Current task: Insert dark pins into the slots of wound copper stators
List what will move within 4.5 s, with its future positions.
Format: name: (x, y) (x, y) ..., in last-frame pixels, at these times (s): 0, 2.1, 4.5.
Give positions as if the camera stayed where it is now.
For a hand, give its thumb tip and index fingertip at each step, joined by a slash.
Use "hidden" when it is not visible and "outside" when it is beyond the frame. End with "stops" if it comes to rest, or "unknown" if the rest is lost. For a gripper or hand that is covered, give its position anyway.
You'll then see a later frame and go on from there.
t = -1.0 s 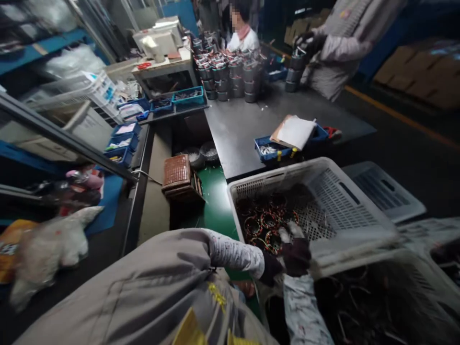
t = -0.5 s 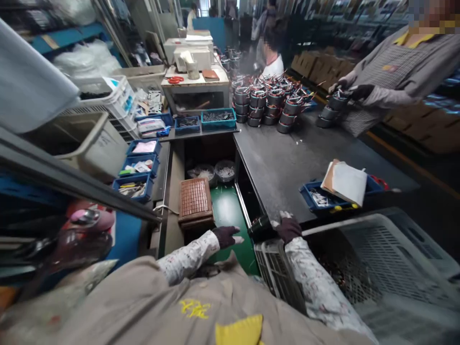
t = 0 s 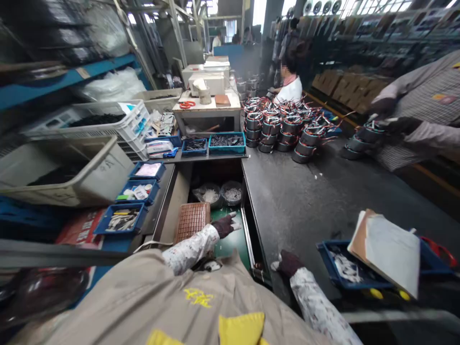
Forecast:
stack of wound copper stators: (270, 130) (288, 160) hidden
left hand: (245, 228)/(236, 210) (267, 169)/(276, 171) (235, 149)/(234, 140)
right hand: (275, 265)/(280, 259) (280, 155)/(283, 161) unknown

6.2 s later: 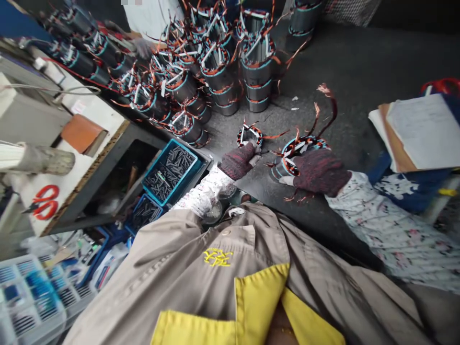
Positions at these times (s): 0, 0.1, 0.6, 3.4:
stack of wound copper stators: (297, 159) (296, 159) (297, 160) (307, 163)
small dark pins: (244, 156) (249, 155) (271, 152) hidden
left hand: (257, 159)/(256, 155) (256, 160)/(256, 156) (261, 156)/(265, 155) (246, 160)/(248, 162)
right hand: (282, 178)/(291, 167) (281, 178)/(291, 167) (283, 178)/(293, 168) (293, 177)/(299, 172)

